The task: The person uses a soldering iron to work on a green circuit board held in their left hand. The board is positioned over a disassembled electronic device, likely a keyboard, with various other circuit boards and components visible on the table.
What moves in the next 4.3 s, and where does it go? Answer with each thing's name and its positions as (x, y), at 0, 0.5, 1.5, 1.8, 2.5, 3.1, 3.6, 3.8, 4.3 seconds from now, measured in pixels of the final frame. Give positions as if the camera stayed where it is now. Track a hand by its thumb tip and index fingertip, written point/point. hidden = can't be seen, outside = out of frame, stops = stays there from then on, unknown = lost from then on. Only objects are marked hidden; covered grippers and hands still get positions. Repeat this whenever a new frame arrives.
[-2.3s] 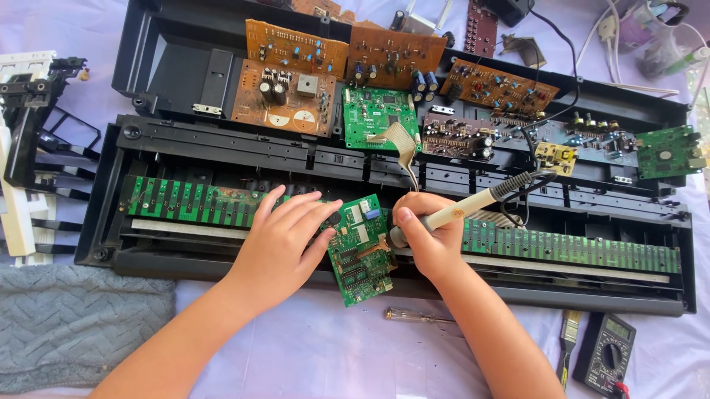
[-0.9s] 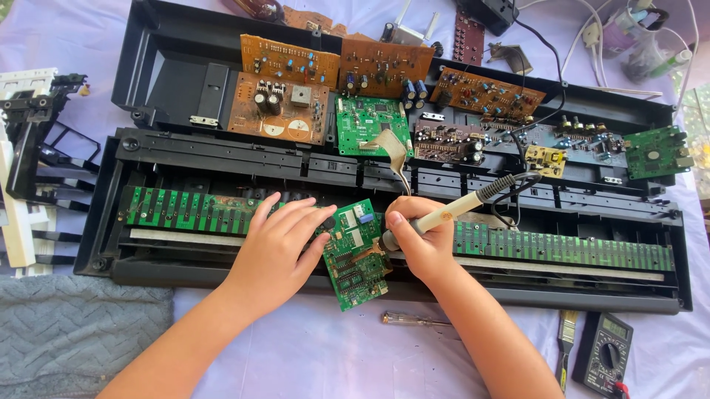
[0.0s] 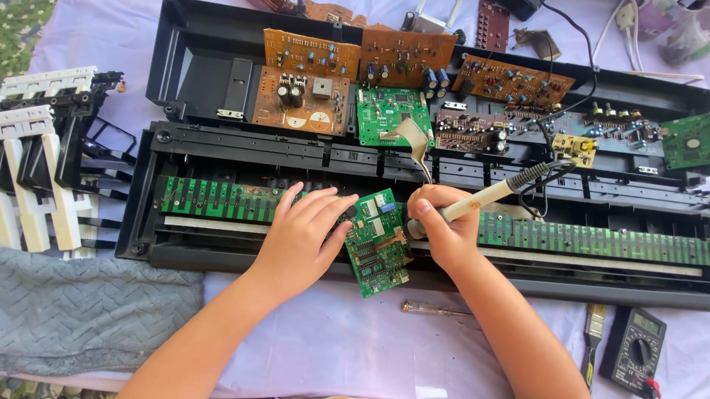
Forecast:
soldering iron with cream handle: (475, 202) (482, 201) (483, 206) (469, 214) (465, 208) (465, 215) (481, 209) (486, 207) (469, 208)
right hand: (415, 198)/(418, 223) (423, 203)/(429, 226) (423, 206)/(428, 227) (404, 216)/(412, 237) (405, 210)/(412, 233) (402, 221)/(410, 241) (420, 213)/(427, 234) (426, 211)/(434, 231) (409, 221)/(418, 241)

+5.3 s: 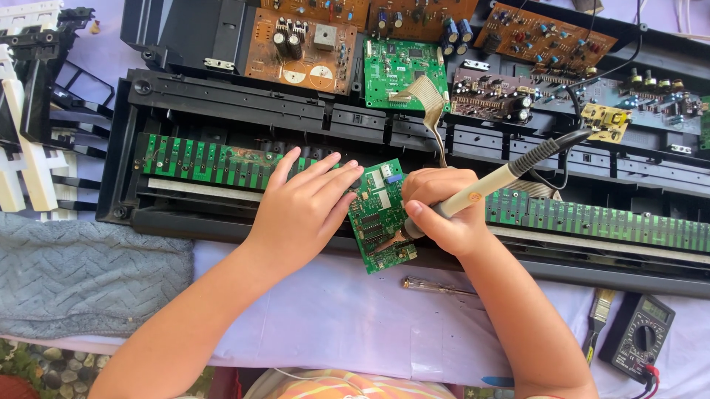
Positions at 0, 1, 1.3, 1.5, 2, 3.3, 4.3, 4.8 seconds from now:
soldering iron with cream handle: (475, 192) (483, 185) (474, 191) (477, 189) (495, 181) (500, 184) (490, 191) (507, 183)
right hand: (406, 199)/(418, 223) (414, 196)/(423, 217) (402, 201)/(415, 223) (404, 199)/(416, 223) (430, 188)/(440, 210) (432, 185)/(437, 207) (418, 192)/(426, 215) (439, 177)/(439, 200)

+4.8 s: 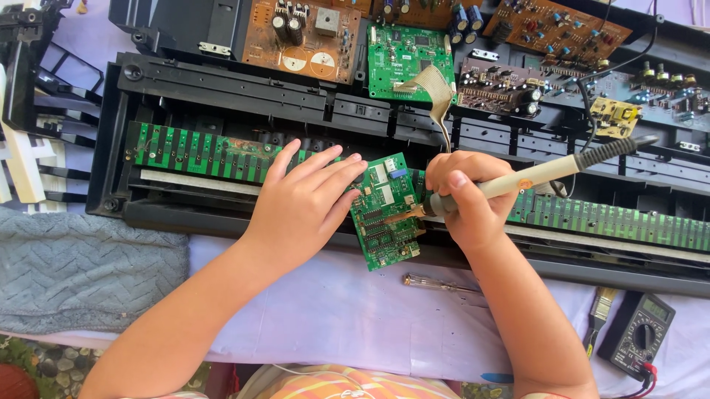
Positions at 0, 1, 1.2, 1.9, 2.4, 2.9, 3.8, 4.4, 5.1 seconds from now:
soldering iron with cream handle: (518, 181) (499, 194) (498, 193) (502, 192) (519, 179) (494, 182) (505, 176) (496, 182) (497, 178)
right hand: (446, 174)/(446, 197) (425, 185)/(427, 211) (422, 187)/(427, 212) (427, 183)/(430, 210) (447, 168)/(445, 197) (424, 172)/(427, 202) (441, 169)/(442, 200) (437, 176)/(442, 206) (443, 172)/(447, 205)

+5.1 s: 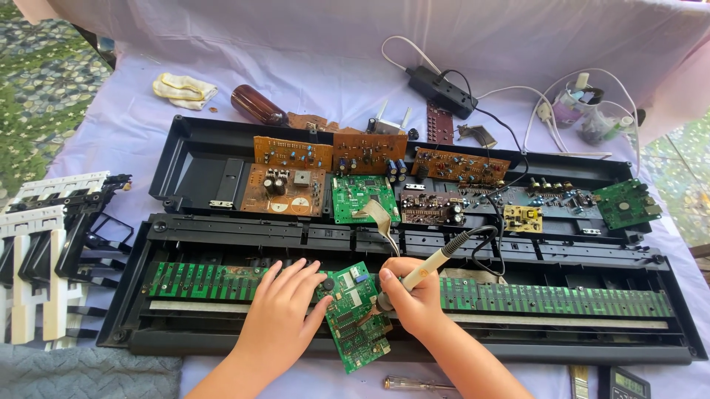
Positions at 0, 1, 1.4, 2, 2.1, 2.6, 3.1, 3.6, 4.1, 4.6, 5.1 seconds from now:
soldering iron with cream handle: (424, 269) (458, 251) (425, 232) (415, 261) (410, 267) (410, 259) (404, 275) (408, 276) (448, 242) (440, 226) (454, 219)
green circuit board with white labels and blue component: (355, 317) (352, 303) (351, 304) (350, 293) (349, 295) (353, 296) (352, 296) (352, 298) (357, 299) stops
left hand: (329, 300)/(324, 278) (340, 275)/(347, 246) (341, 270)/(350, 253) (339, 267)/(352, 250) (338, 265)/(351, 251) (341, 269)/(348, 256) (342, 270)/(348, 256) (343, 272)/(349, 257) (343, 276)/(350, 257) stops
right hand: (384, 270)/(395, 296) (400, 251)/(407, 279) (370, 235)/(380, 260) (359, 259)/(367, 274) (356, 261)/(365, 272) (359, 255)/(368, 269) (351, 272)/(360, 281) (358, 270)/(369, 279) (397, 234)/(407, 250) (392, 220)/(406, 244) (407, 211)/(410, 236)

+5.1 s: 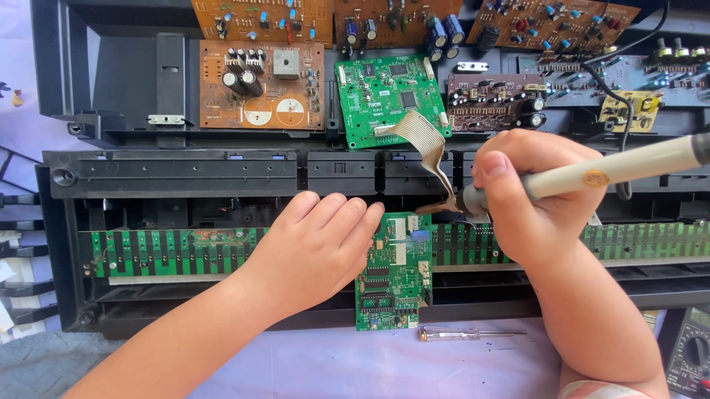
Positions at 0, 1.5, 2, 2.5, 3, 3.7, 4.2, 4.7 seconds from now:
soldering iron with cream handle: (593, 174) (533, 211) (534, 210) (535, 200) (548, 195) (527, 213) (519, 269) (521, 289)
right hand: (493, 152)/(488, 190) (432, 212)/(440, 223) (436, 212)/(443, 224) (436, 199)/(446, 219) (445, 196)/(449, 216) (429, 217)/(434, 227) (414, 260)/(420, 254) (415, 270)/(419, 260)

